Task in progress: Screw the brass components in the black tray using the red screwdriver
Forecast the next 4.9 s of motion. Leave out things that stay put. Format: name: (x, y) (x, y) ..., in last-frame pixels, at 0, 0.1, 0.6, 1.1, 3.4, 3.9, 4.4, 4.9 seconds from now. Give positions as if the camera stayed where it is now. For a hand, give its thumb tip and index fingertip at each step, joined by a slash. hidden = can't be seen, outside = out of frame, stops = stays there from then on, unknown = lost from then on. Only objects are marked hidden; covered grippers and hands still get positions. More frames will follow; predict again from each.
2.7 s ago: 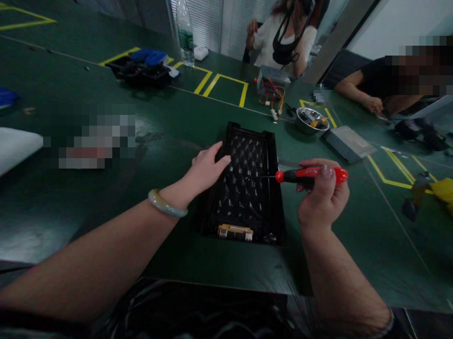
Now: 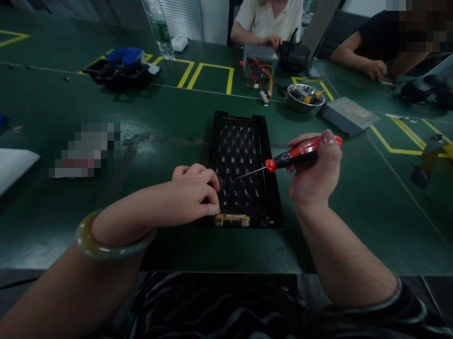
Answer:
red and black screwdriver: (287, 158) (288, 158) (292, 165) (281, 181) (204, 165) (217, 164) (212, 165) (223, 156)
right hand: (346, 125)/(295, 147) (345, 125)/(295, 147) (351, 135)/(301, 153) (341, 152)/(281, 170) (190, 199)/(195, 143) (190, 203)/(205, 155) (211, 199)/(182, 119) (208, 188)/(203, 135)

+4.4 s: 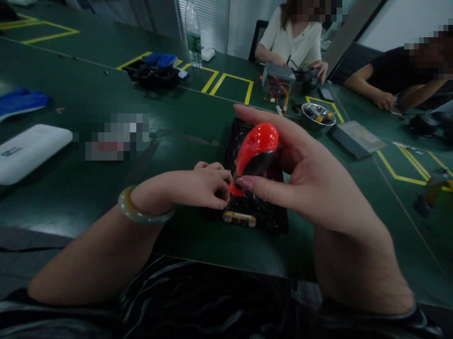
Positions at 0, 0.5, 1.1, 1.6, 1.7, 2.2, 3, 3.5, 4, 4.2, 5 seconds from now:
red and black screwdriver: (250, 162) (255, 157) (285, 141) (268, 143) (269, 141) (296, 130) (288, 136) (283, 137) stops
left hand: (227, 204)/(224, 204) (227, 204)/(225, 205) (232, 203)/(227, 206) (233, 190)/(237, 189) (233, 189)/(238, 185) (240, 191)/(243, 186) (243, 177)/(240, 178) (258, 205)/(259, 206) (255, 206)/(252, 211) (254, 208)/(252, 212) (255, 210)/(254, 213)
right hand: (243, 190)/(234, 125) (237, 182)/(242, 138) (272, 152)/(280, 125) (262, 151)/(269, 132) (263, 150)/(271, 130) (283, 136)/(301, 120) (280, 146)/(299, 133) (275, 150)/(285, 131) (275, 149)/(285, 132) (274, 149)/(285, 133) (275, 148)/(282, 130)

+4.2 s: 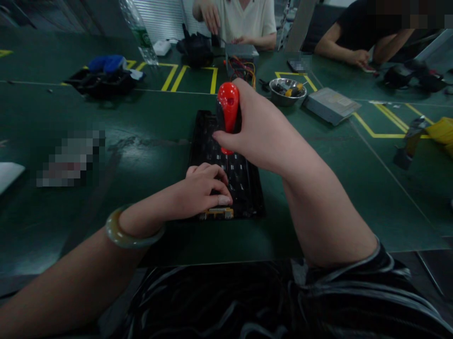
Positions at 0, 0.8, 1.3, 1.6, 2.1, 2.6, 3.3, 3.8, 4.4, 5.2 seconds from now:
red and black screwdriver: (227, 116) (228, 115) (228, 115) (229, 114) (228, 114) (254, 88) (222, 133) (227, 141) (229, 136) (231, 141)
right hand: (223, 133)/(227, 112) (223, 132)/(225, 110) (223, 131)/(225, 109) (225, 131)/(225, 107) (226, 133)/(224, 108) (247, 98)/(258, 81) (217, 148)/(215, 130) (220, 165)/(221, 135) (216, 160)/(213, 123) (216, 164)/(225, 129)

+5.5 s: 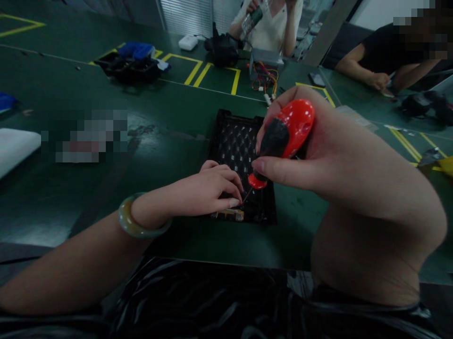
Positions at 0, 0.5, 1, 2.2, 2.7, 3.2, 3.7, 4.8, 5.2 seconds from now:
red and black screwdriver: (275, 144) (292, 94) (247, 121) (298, 102) (276, 125) (275, 125) (275, 126) (286, 135) (292, 140)
left hand: (238, 203)/(237, 206) (218, 154)/(218, 156) (212, 147)/(215, 146) (232, 169)/(240, 167) (245, 197)/(251, 200) (247, 207)/(250, 209) (248, 208)/(250, 211) (246, 210)/(245, 212) (247, 212)/(249, 209)
right hand: (259, 165)/(269, 132) (282, 98)/(302, 80) (239, 125)/(251, 108) (287, 111)/(310, 91) (266, 133)/(281, 118) stops

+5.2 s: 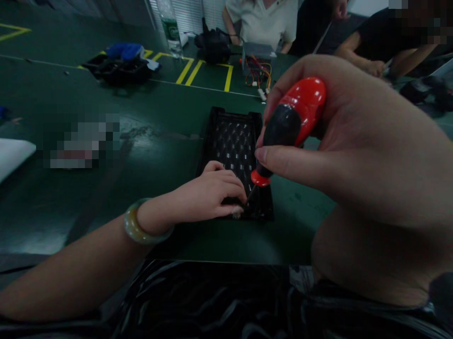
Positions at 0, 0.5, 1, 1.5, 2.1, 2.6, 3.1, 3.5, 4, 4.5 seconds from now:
red and black screwdriver: (280, 132) (275, 153) (266, 148) (250, 142) (269, 144) (276, 145) (279, 147) (310, 118) (286, 89) (228, 157)
left hand: (244, 210)/(245, 206) (245, 208)/(245, 207) (245, 210)/(245, 206) (247, 210)/(245, 205) (249, 213)/(245, 206) (249, 214)/(245, 206) (245, 210)/(244, 208) (245, 211)/(246, 206) (238, 173)/(236, 171) (210, 141)/(212, 135)
right hand: (263, 146)/(270, 121) (260, 172)/(257, 134) (244, 179)/(244, 133) (241, 169)/(249, 133) (247, 169)/(240, 122) (271, 158)/(274, 133) (279, 149)/(268, 137) (310, 124)/(315, 116) (280, 110)/(277, 76) (232, 154)/(220, 158)

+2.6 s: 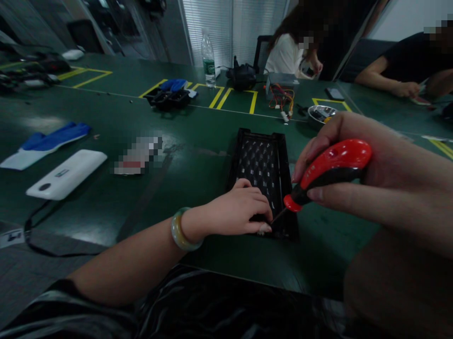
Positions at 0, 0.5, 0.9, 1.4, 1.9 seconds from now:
red and black screwdriver: (315, 177) (318, 179) (348, 158) (322, 130) (255, 175)
left hand: (274, 232)/(270, 224) (270, 228)/(269, 226) (270, 229)/(270, 224) (266, 192)/(262, 189) (239, 160)/(240, 154)
right hand: (310, 187)/(314, 167) (319, 181)/(306, 168) (347, 162)/(353, 158) (315, 144)/(315, 121) (259, 173)/(247, 176)

